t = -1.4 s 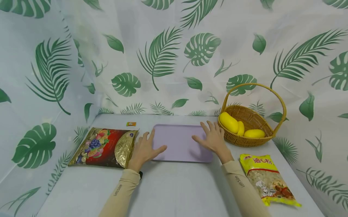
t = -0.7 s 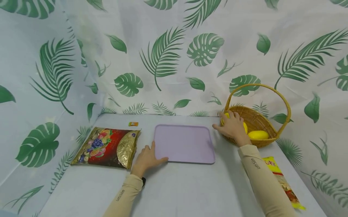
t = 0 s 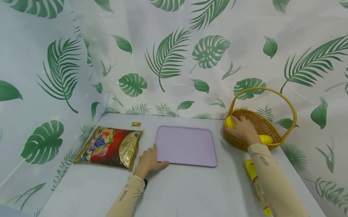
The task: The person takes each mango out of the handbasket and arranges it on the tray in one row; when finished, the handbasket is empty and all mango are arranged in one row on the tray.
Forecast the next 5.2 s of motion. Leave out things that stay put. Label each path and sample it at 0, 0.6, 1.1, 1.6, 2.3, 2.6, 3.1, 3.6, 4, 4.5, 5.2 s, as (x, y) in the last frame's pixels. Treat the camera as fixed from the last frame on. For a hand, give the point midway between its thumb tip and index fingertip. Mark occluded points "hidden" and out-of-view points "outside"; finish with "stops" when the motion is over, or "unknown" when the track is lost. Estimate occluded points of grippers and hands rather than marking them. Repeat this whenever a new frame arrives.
yellow mango: (231, 123) (232, 122) (228, 120) (210, 129) (191, 137) (181, 138) (170, 136) (162, 133) stops
right hand: (233, 122) (237, 120) (232, 118) (214, 125) (194, 132) (185, 133) (174, 131) (165, 129) (164, 127) (177, 125) (214, 120)

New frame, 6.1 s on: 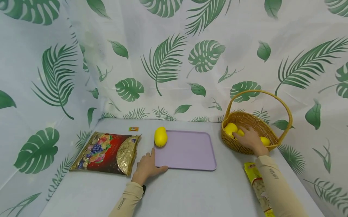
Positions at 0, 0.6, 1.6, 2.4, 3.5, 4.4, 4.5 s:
yellow mango: (241, 133) (241, 133) (241, 133) (238, 123) (200, 130) (177, 136) (175, 136)
right hand: (241, 130) (245, 131) (245, 131) (242, 119) (203, 126) (180, 131) (178, 131)

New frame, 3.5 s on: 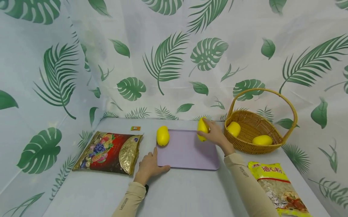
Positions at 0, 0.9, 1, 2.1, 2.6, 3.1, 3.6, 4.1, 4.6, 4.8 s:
yellow mango: (202, 130) (179, 135) (177, 135) stops
right hand: (206, 125) (182, 130) (180, 131) (178, 130) (187, 129) (206, 126) (227, 124) (241, 127) stops

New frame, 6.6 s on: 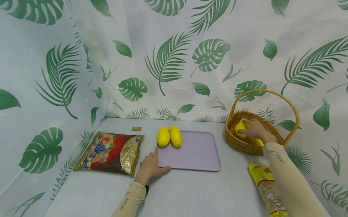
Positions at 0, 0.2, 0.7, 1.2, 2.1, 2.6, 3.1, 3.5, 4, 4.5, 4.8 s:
yellow mango: (242, 127) (243, 126) (237, 125) (221, 129) (194, 138) (189, 140) stops
right hand: (245, 126) (246, 124) (242, 124) (225, 127) (199, 137) (193, 138) (193, 137) (196, 136) (207, 135) (221, 128) (229, 127)

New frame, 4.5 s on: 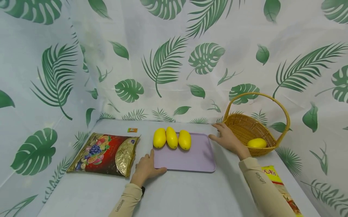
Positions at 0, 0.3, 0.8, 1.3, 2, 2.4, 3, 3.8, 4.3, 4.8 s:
yellow mango: (257, 143) (257, 143) (257, 143) (257, 143) (253, 143) (253, 143) (252, 140) (252, 139) (247, 134) (234, 133)
right hand: (216, 130) (224, 129) (241, 129) (252, 131) (260, 133) (258, 134) (254, 139) (255, 136) (250, 131) (237, 132)

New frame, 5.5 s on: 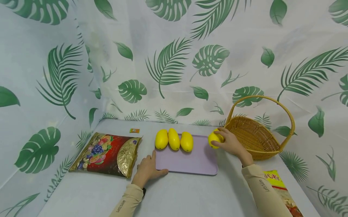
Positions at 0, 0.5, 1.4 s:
yellow mango: (216, 139) (205, 144) hidden
right hand: (218, 137) (208, 141) unknown

